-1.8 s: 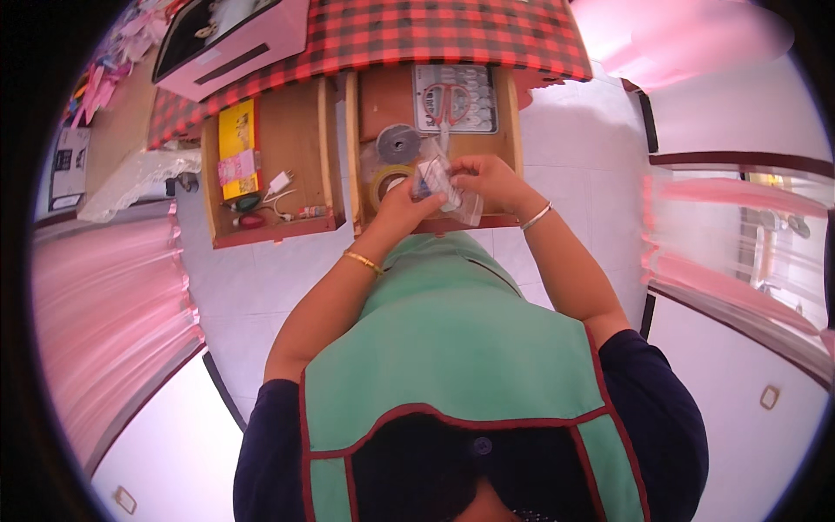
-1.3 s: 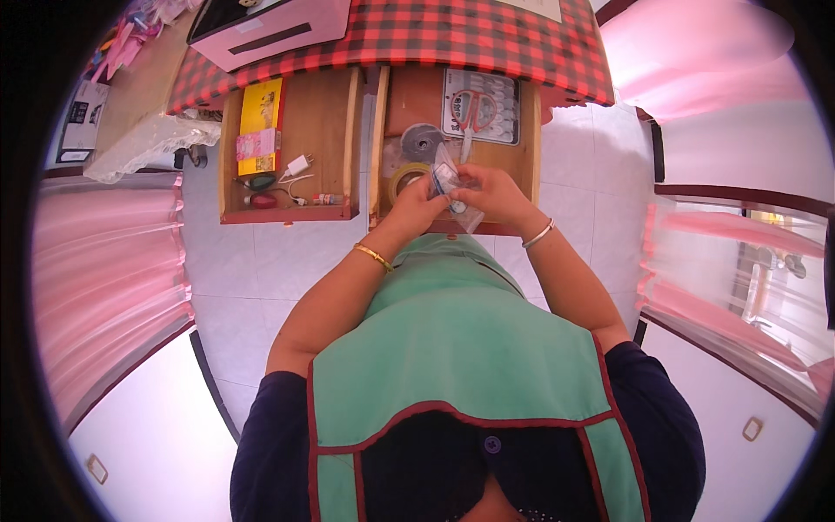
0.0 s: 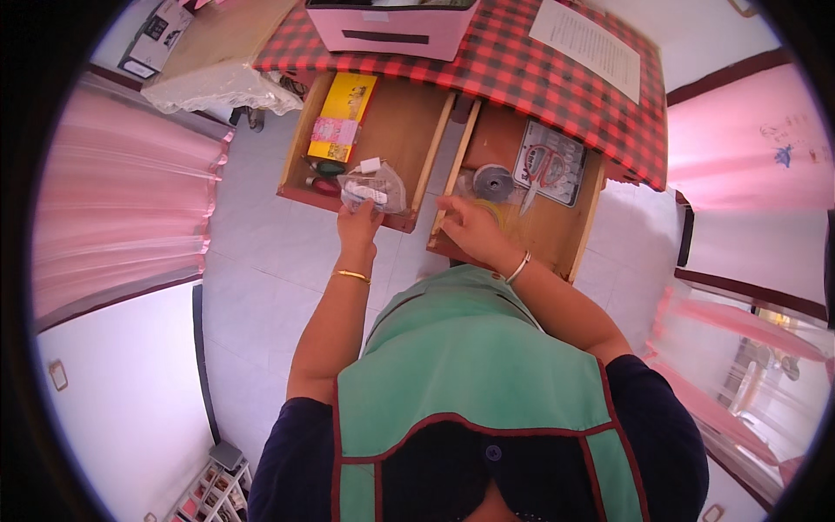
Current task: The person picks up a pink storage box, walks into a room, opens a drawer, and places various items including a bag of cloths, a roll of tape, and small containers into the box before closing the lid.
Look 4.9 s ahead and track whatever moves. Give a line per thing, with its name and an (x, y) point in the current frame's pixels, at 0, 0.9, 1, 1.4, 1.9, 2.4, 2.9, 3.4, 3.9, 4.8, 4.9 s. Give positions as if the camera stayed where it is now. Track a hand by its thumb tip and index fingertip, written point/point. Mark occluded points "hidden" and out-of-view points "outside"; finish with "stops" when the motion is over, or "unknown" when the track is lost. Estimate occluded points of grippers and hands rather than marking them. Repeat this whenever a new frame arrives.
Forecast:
clear plastic bag of small items: (372, 189) (533, 241) (549, 246) stops
green light bulb: (329, 167) (329, 167) (329, 167) (332, 169) (326, 171) (325, 162) (346, 173) (421, 139) (513, 237) stops
red light bulb: (325, 185) (325, 185) (325, 185) (326, 184) (328, 182) (330, 181) (374, 168) (439, 153) (529, 229) (527, 236) (527, 236)
red-handled scissors: (539, 172) (539, 172) (539, 172) (539, 172) (539, 172) (539, 172) (539, 172) (539, 172) (539, 172) (543, 168) (549, 156)
left hand: (372, 199)/(365, 192) (424, 191)/(425, 181) (382, 186)/(383, 172) (329, 184)/(321, 159) (324, 171)/(317, 161) (322, 166)/(323, 154) (334, 176)/(333, 170) (414, 137)/(417, 122) (512, 219)/(516, 206) (448, 190)/(452, 181) (437, 183)/(440, 174)
right hand: (445, 226)/(442, 204) (456, 192)/(454, 168) (405, 186)/(399, 166) (336, 193)/(336, 170) (330, 190)/(338, 163) (320, 191)/(330, 169) (354, 183)/(361, 169) (417, 165)/(436, 154) (511, 235)/(523, 231) (530, 197)/(539, 203) (539, 179)/(547, 182)

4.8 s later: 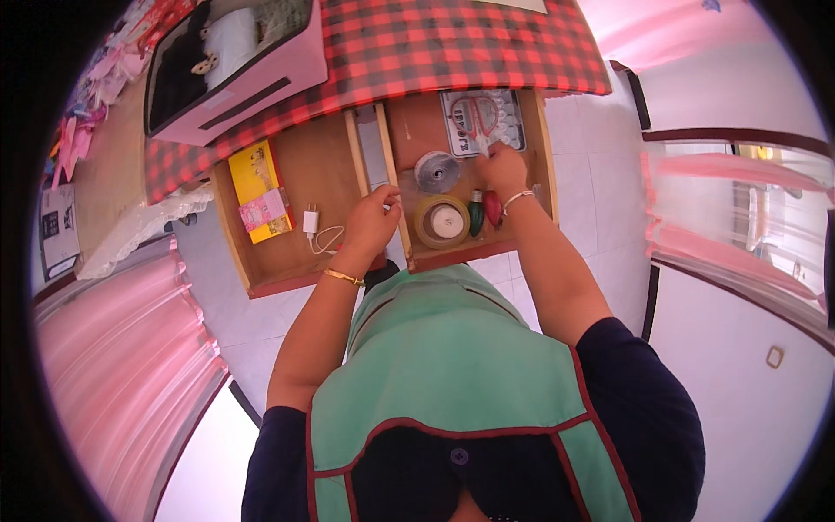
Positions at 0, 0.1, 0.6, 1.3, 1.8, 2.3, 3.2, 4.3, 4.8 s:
white charger with cable: (311, 222) (311, 222) (318, 217) (327, 197) (485, 164) (490, 164) (490, 164) hidden hidden
small glue tube: hidden hidden hidden (353, 212) (505, 175) (507, 176) (507, 176) hidden hidden
red-handled scissors: (478, 125) (478, 112) (448, 114) (448, 114) (448, 114) (448, 114) hidden hidden hidden
wooden drawer with tape rolls: (467, 176) (467, 176) (467, 176) (467, 176) (467, 176) (476, 175) (461, 135) (465, 97) (465, 97)
wooden drawer with yellow box: (295, 198) (295, 198) (295, 198) (295, 198) (295, 198) (295, 198) (295, 198) (295, 198) (312, 194)
left hand: (398, 206)/(397, 193) (384, 205)/(382, 192) (320, 225)/(313, 202) (340, 210)/(336, 201) (472, 177)/(465, 158) (472, 256)/(475, 243) (437, 182)/(436, 181) (363, 225)/(368, 218) (296, 270)/(310, 270)
right hand: (478, 158)/(489, 159) (478, 139)/(488, 136) (346, 230)/(349, 227) (356, 209)/(356, 203) (520, 171)/(518, 158) (496, 251)/(494, 242) (494, 166)/(486, 167) (375, 235)/(366, 238) (357, 246)/(353, 254)

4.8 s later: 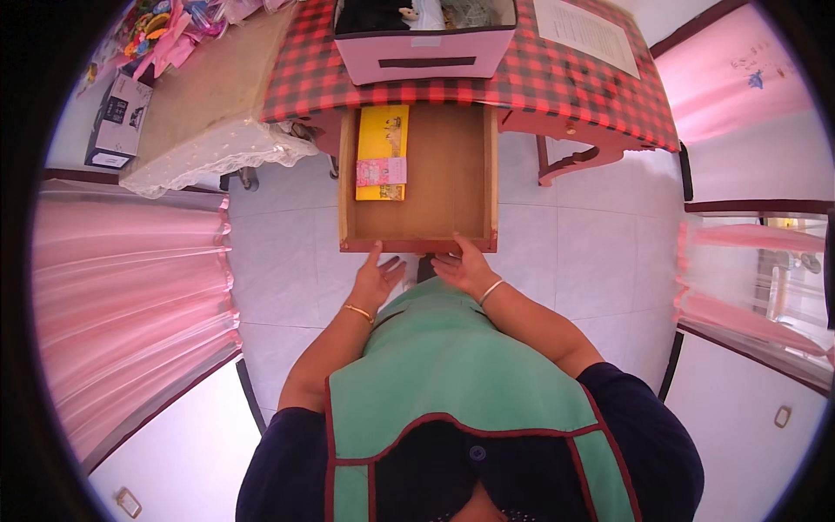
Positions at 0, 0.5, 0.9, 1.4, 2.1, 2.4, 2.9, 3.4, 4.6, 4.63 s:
wooden drawer with yellow box: (419, 179) (422, 150) (413, 130) hidden hidden hidden hidden hidden (408, 107) (408, 107)
pink fabric storage box: (425, 35) (425, 35) (425, 35) (425, 35) (425, 35) (425, 35) (424, 9) (417, 5) (424, 19) (424, 18)
left hand: (386, 245)/(394, 253) (373, 177)/(371, 178) (375, 133)/(376, 128) (370, 18)/outside (378, 46)/(383, 33) (397, 44)/(393, 24) outside (349, 9)/(385, 3) (400, 61)/(411, 71) (398, 60)/(410, 71)
right hand: (455, 235)/(444, 245) (459, 173)/(453, 175) (450, 133)/(444, 123) (451, 6)/outside (434, 31)/(453, 9) outside outside (513, 11)/(508, 11) (449, 53)/(442, 68) (448, 53)/(441, 69)

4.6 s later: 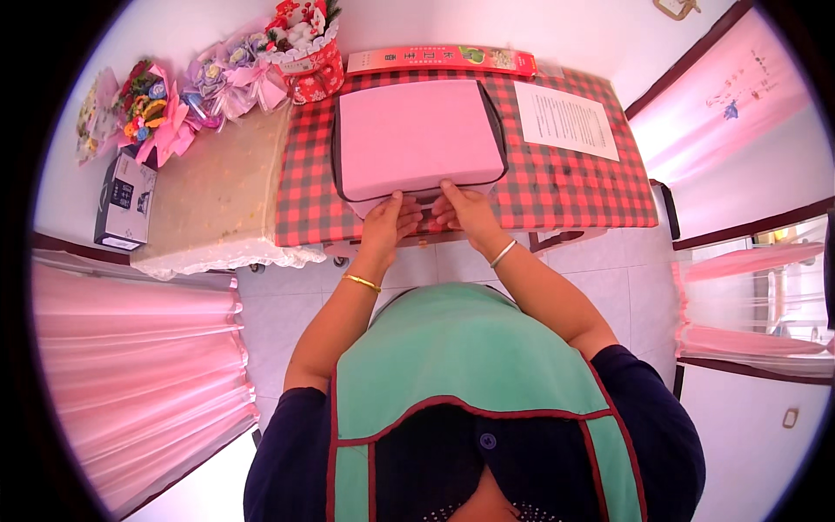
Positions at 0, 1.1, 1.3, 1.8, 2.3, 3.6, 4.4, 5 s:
pink fabric storage box: (419, 144) (417, 135) (410, 99) (391, 115) (387, 126) (393, 77) (388, 99) (398, 76)
long red incense package: (441, 59) (441, 59) (441, 59) (441, 59) (438, 48) (476, 38) (411, 87) (418, 51)
beaded bracelet: hidden hidden hidden hidden (384, 68) hidden (433, 114) (453, 95)
left hand: (399, 196)/(410, 202) (351, 167)/(353, 166) (346, 126)/(345, 130) (324, 128)/(324, 132) (310, 139)/(319, 146) (426, 39)/(440, 23) (356, 140)/(348, 108) (362, 125)/(354, 89)
right hand: (444, 189)/(439, 200) (493, 145)/(490, 147) (486, 108)/(482, 112) (469, 74)/(461, 80) (417, 74)/(410, 62) (489, 37)/(481, 37) (434, 127)/(434, 110) (461, 101)/(452, 88)

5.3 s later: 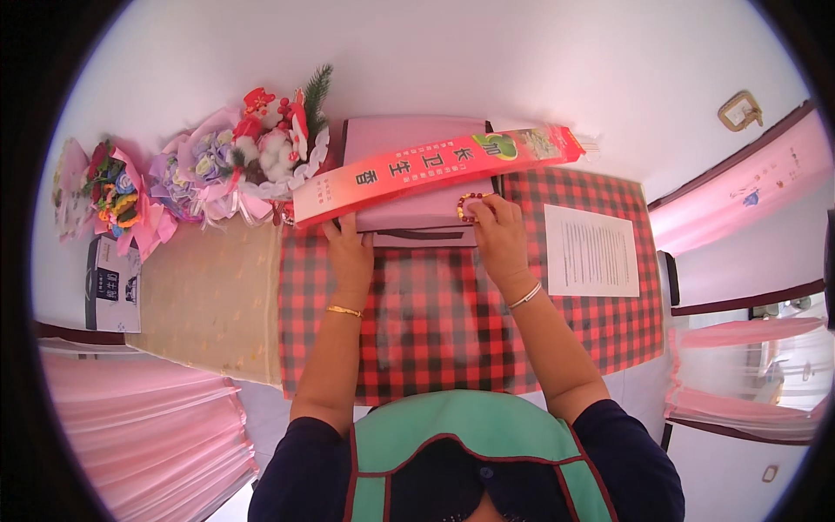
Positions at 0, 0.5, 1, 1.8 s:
long red incense package: (437, 170) (437, 170) (437, 170) (509, 203)
beaded bracelet: (474, 207) (474, 205) (472, 206) (571, 236)
left hand: (370, 232)/(354, 201) (334, 237)/(316, 224) (331, 231)/(328, 221) (450, 266)/(447, 246)
right hand: (481, 222)/(476, 207) (477, 220)/(472, 206) (484, 222)/(484, 203) (589, 208)/(583, 217)

